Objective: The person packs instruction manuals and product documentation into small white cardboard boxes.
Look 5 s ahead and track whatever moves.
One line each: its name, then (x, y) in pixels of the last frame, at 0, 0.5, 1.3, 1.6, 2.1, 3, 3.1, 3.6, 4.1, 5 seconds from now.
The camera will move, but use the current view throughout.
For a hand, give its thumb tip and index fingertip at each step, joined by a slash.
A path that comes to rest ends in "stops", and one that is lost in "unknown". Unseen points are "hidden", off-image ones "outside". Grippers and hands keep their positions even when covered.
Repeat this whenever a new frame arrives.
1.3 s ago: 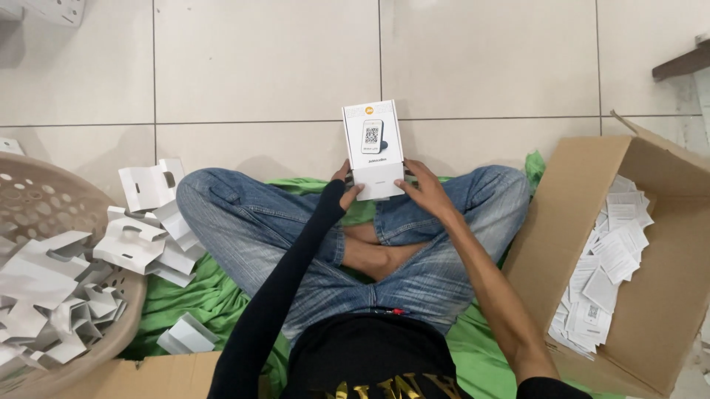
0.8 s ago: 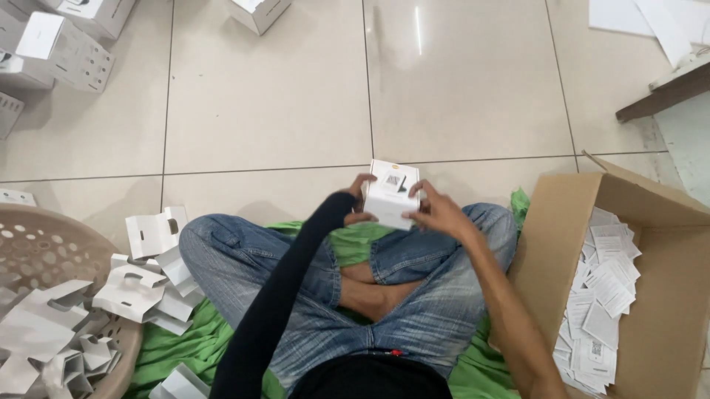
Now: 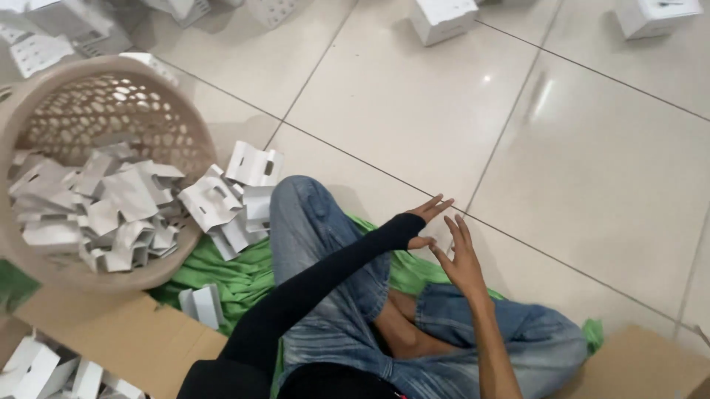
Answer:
white product box with hinged lid: (270, 10) (270, 10) (370, 79) (444, 219) (447, 253) (480, 248) (480, 247) (481, 242) (473, 238) (473, 238)
white leaflet with QR code: hidden hidden hidden hidden hidden hidden hidden outside outside (539, 393)
left hand: (432, 240)/(450, 197) (305, 71)/(297, 38) (357, 113)/(355, 68) (401, 231)/(431, 215) (449, 217)/(452, 212) (497, 203)/(537, 185) (491, 223)/(530, 204) (484, 251)/(516, 220) (549, 330)/(597, 321) (551, 389)/(551, 381)
right hand: (431, 246)/(446, 216) (312, 119)/(312, 83) (381, 126)/(377, 126) (476, 227)/(453, 223) (480, 260)/(472, 246) (481, 288)/(486, 272) (467, 291)/(478, 275) outside outside outside

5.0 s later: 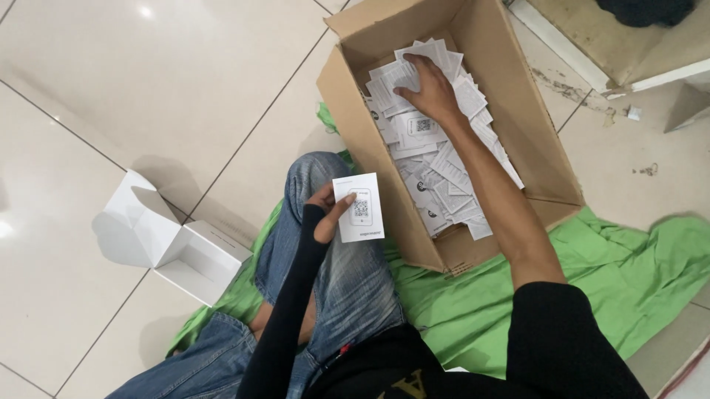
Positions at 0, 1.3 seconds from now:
left hand: (352, 199)/(353, 189) (322, 193)/(348, 187)
right hand: (397, 90)/(404, 56) (411, 147)/(402, 118)

